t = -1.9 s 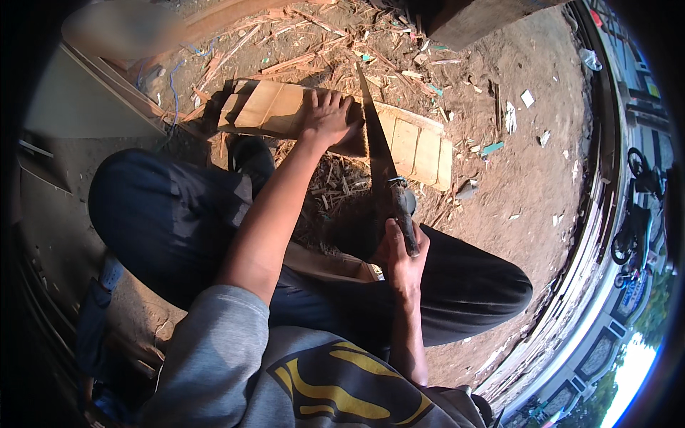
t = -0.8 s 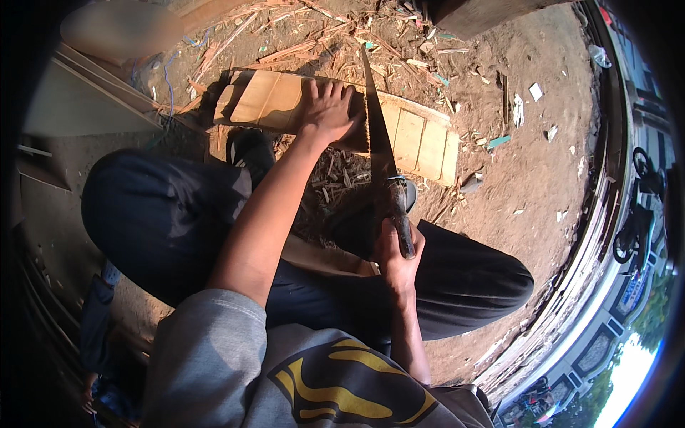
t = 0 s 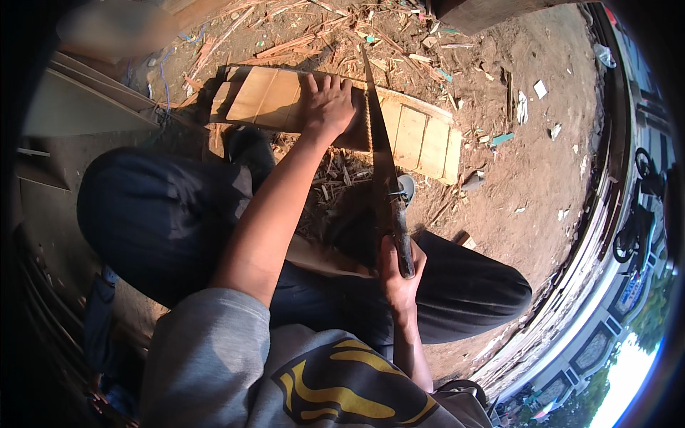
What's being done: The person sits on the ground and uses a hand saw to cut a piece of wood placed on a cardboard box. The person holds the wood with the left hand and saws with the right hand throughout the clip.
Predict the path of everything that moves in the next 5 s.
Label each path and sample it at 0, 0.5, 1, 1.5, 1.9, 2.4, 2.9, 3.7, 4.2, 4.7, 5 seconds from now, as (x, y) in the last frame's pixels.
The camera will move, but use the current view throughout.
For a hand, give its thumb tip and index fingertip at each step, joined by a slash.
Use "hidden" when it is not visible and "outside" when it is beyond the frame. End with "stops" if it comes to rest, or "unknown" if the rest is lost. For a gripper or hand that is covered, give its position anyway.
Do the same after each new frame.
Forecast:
hand saw with dark wooden handle: (384, 167) (385, 162) (378, 148) (385, 125) (382, 131) (383, 125) (380, 146) (380, 125) (382, 144) (386, 172) (386, 135)
right hand: (387, 234)/(385, 245) (387, 228)/(384, 237) (386, 216)/(383, 229) (386, 191)/(384, 202) (381, 198)/(380, 209) (383, 185)/(382, 199) (381, 210)/(380, 222) (381, 184)/(379, 197) (382, 207)/(380, 218) (383, 236)/(382, 243) (385, 201)/(383, 212)

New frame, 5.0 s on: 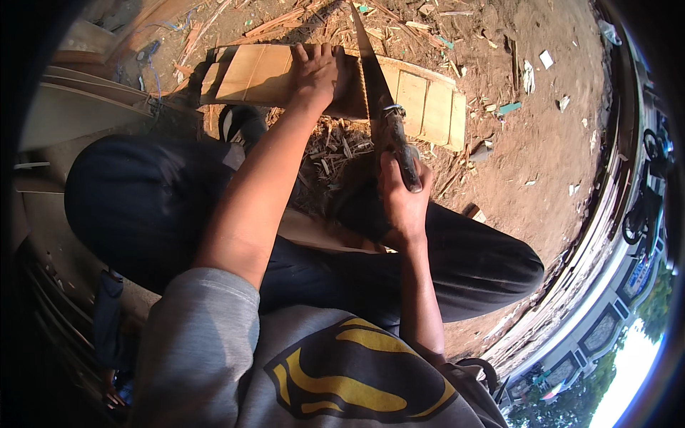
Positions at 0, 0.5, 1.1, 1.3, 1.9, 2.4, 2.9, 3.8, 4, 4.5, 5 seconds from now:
hand saw with dark wooden handle: (381, 100) (379, 111) (384, 143) (374, 90) (381, 142) (380, 110) (374, 87) (366, 90) (386, 156) (374, 111) (371, 85)
left hand: (322, 68)/(324, 49) (326, 70)/(325, 57) (335, 63)/(332, 49) (312, 65)/(319, 46) (332, 61)/(324, 49) (312, 71)/(321, 52) (316, 68)/(324, 47) (317, 71)/(320, 52) (344, 68)/(332, 48) (324, 64)/(316, 50) (315, 68)/(316, 53)
right hand: (385, 171)/(383, 183) (387, 176)/(384, 186) (388, 221)/(387, 230) (380, 156)/(379, 170) (386, 211)/(385, 221) (383, 176)/(382, 189) (380, 154)/(379, 166) (376, 156)/(377, 170) (388, 231)/(386, 238) (376, 177)/(375, 187) (379, 154)/(376, 168)

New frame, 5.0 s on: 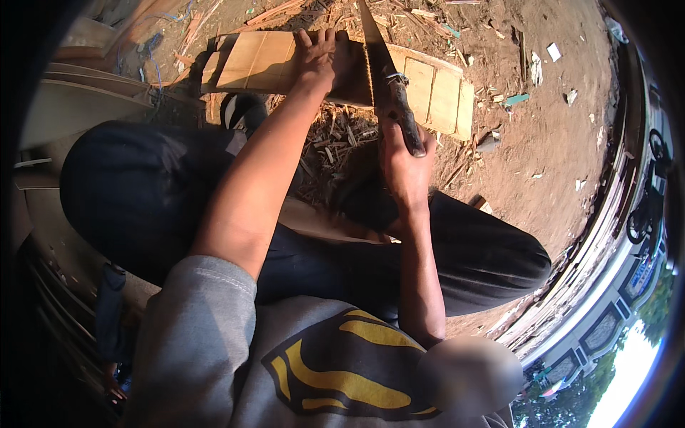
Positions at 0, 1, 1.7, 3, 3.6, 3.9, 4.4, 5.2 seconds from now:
hand saw with dark wooden handle: (384, 73) (393, 128) (385, 78) (395, 101) (396, 116) (390, 90) (392, 114) (401, 91)
left hand: (327, 56)/(328, 41) (346, 50)/(340, 38) (325, 51)/(323, 39) (345, 49)/(337, 40) (353, 52)/(339, 36) (336, 51)/(324, 35) (349, 57)/(341, 36) (333, 52)/(323, 45)
right hand: (390, 143)/(387, 156) (393, 203)/(391, 210) (389, 148)/(387, 159) (397, 171)/(397, 187) (398, 186)/(395, 189) (394, 159)/(390, 166) (399, 189)/(395, 195) (397, 159)/(395, 170)

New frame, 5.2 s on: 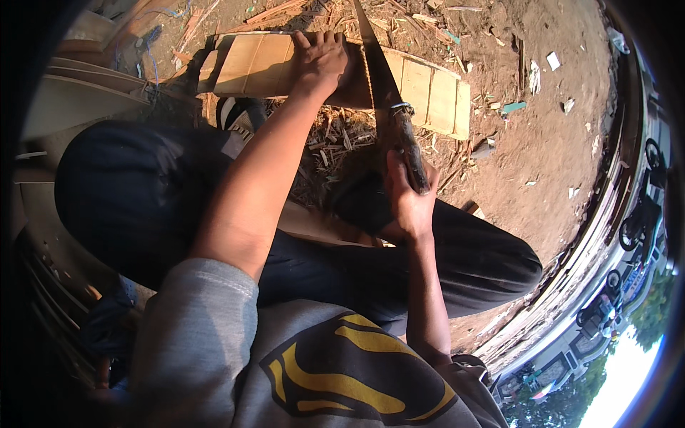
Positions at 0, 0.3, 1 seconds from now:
hand saw with dark wooden handle: (387, 95) (378, 87) (382, 141)
left hand: (319, 53)/(309, 46) (325, 57)/(320, 46) (343, 51)/(330, 38)
right hand: (384, 165)/(383, 176) (386, 153)/(381, 163) (384, 211)/(384, 212)

